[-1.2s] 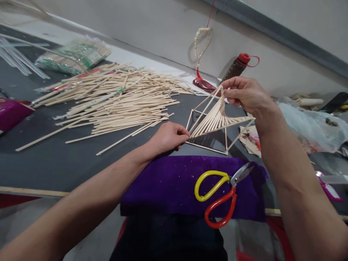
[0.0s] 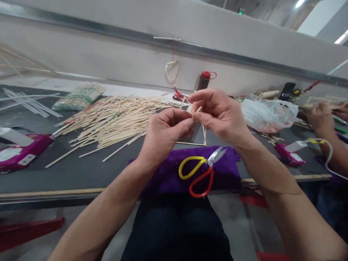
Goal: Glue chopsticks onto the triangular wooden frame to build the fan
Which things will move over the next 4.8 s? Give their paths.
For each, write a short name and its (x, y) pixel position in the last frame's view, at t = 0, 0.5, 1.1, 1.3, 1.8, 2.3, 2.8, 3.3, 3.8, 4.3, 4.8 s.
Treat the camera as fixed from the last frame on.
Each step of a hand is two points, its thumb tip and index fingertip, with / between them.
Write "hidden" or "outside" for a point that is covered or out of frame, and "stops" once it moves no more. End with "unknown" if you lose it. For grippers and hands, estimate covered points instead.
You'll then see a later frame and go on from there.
scissors with red and yellow handles: (207, 165) (201, 169) (207, 164) (209, 167) (209, 170) (248, 178) (221, 196) (209, 204) (208, 206) (207, 205) (205, 206)
single wooden chopstick: (198, 111) (184, 172) (184, 155) (184, 155) (187, 157) (189, 160) (190, 174) (193, 187) (197, 195) (196, 197) (197, 200)
left hand: (197, 120)/(193, 120) (185, 178)/(182, 179) (186, 160)/(183, 161) (186, 159)/(183, 161) (187, 161)/(185, 163) (190, 165)/(187, 166) (191, 179)/(189, 179) (190, 192)/(192, 192) (195, 200)/(195, 202) (194, 203)/(194, 204) (197, 207)/(196, 209)
right hand: (192, 116)/(190, 101) (202, 176)/(197, 167) (200, 181)/(201, 176) (205, 186)/(205, 182) (213, 193)/(211, 175) (248, 203)/(258, 182) (231, 236)/(221, 188) (217, 240)/(209, 191) (216, 219)/(204, 196) (215, 220)/(206, 192) (209, 233)/(204, 191)

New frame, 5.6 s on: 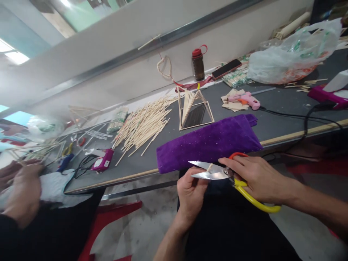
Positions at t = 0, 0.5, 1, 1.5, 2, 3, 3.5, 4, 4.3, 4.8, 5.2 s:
scissors with red and yellow handles: (231, 176) (225, 174) (232, 177) (232, 176) (227, 171) (228, 173) (224, 167) (225, 170) stops
single wooden chopstick: (209, 169) (202, 167) (209, 175) (206, 177) (203, 168) (207, 169) (204, 163) (205, 165) stops
left hand: (206, 175)/(207, 177) (201, 173)/(207, 180) (212, 186)/(204, 203) (209, 179)/(205, 200) (203, 172)/(203, 178) (204, 177)/(212, 185) (204, 171)/(205, 171) (203, 172)/(208, 176) (205, 175)/(210, 181) (205, 174)/(210, 181) (203, 173)/(206, 175)
right hand: (236, 178)/(220, 162) (233, 178)/(214, 161) (237, 178)/(214, 166) (237, 180)/(215, 166) (231, 173)/(214, 161) (228, 178)/(214, 162) (229, 171)/(214, 158) (224, 184)/(213, 158) (224, 185)/(213, 160) (233, 174)/(216, 161) (225, 179)/(214, 158)

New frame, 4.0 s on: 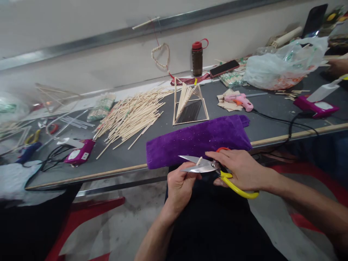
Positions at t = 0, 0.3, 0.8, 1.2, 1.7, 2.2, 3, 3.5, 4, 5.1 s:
scissors with red and yellow handles: (217, 168) (218, 171) (220, 169) (217, 169) (222, 170) (221, 168) (224, 171) (223, 167) (222, 164) (189, 143)
single wooden chopstick: (198, 162) (199, 165) (200, 164) (198, 165) (203, 165) (202, 163) (205, 166) (206, 169) (197, 170) (159, 138)
left hand: (196, 169)/(200, 174) (198, 172)/(202, 178) (198, 172)/(203, 179) (196, 170)/(199, 173) (199, 173)/(203, 177) (199, 172)/(203, 177) (201, 176)/(206, 177) (204, 177)/(208, 179) (199, 172)/(203, 173) (158, 137)/(163, 139)
right hand: (215, 182)/(207, 155) (216, 183)/(207, 158) (224, 172)/(209, 158) (217, 177)/(207, 156) (218, 181)/(208, 158) (226, 171)/(209, 159) (221, 181)/(211, 158) unknown

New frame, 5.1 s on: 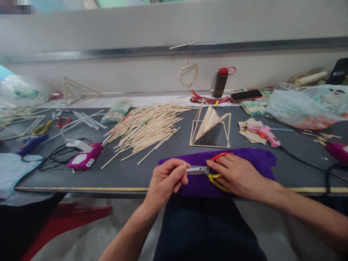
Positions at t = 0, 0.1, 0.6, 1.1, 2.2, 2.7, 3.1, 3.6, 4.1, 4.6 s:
single wooden chopstick: (185, 166) (180, 155) (204, 140) (182, 122) hidden hidden hidden (178, 126) (176, 124) (178, 121)
left hand: (185, 166)/(189, 168) (181, 156)/(187, 156) (207, 140)/(208, 127) (182, 124)/(185, 128) unknown
right hand: (219, 176)/(208, 164) (218, 172)/(210, 164) (208, 139)/(202, 137) (204, 84)/(203, 87) (180, 102)/(182, 103) (181, 102)/(182, 105) (181, 103)/(182, 105) (182, 106)/(182, 108) (186, 92)/(187, 94) (211, 82)/(211, 84)

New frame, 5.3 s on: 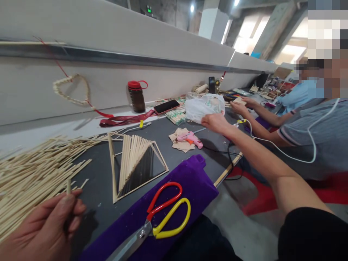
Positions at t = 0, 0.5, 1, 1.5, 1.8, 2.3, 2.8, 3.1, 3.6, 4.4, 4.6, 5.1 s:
single wooden chopstick: (69, 188) (78, 193) outside (53, 177) (133, 142) (119, 162) (117, 168) (119, 168) stops
left hand: (96, 188)/(86, 192) (82, 202)/(89, 201) (19, 239)/(50, 226) (66, 217)/(86, 207) (94, 195)/(104, 192) (114, 193)/(120, 184) (113, 195)/(115, 193) (116, 198)/(116, 196) (120, 198)/(121, 185) (122, 197)/(126, 189) stops
right hand: (205, 124)/(204, 126) (161, 130)/(158, 134) outside (21, 130)/(8, 129) (127, 101)/(126, 97) (118, 130)/(121, 127) (116, 139)/(119, 137) (116, 141)/(120, 138) stops

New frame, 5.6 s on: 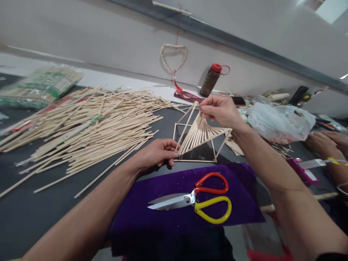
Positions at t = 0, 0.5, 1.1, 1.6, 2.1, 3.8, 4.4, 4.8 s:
single wooden chopstick: (189, 133) (190, 130) (189, 131) (188, 130) (189, 131) (191, 116) (171, 129) (168, 134)
left hand: (180, 155)/(181, 153) (180, 154)/(179, 152) (180, 154)/(178, 151) (179, 155)/(178, 151) (182, 156)/(180, 152) (176, 134)/(174, 137) (172, 143)/(165, 143) (174, 145)/(168, 143)
right hand: (199, 109)/(201, 108) (201, 108)/(202, 106) (201, 107)/(198, 107) (198, 106)/(197, 107) (199, 106)/(196, 108) (201, 91)/(201, 89) (188, 85)/(191, 96) (277, 106)/(270, 110)

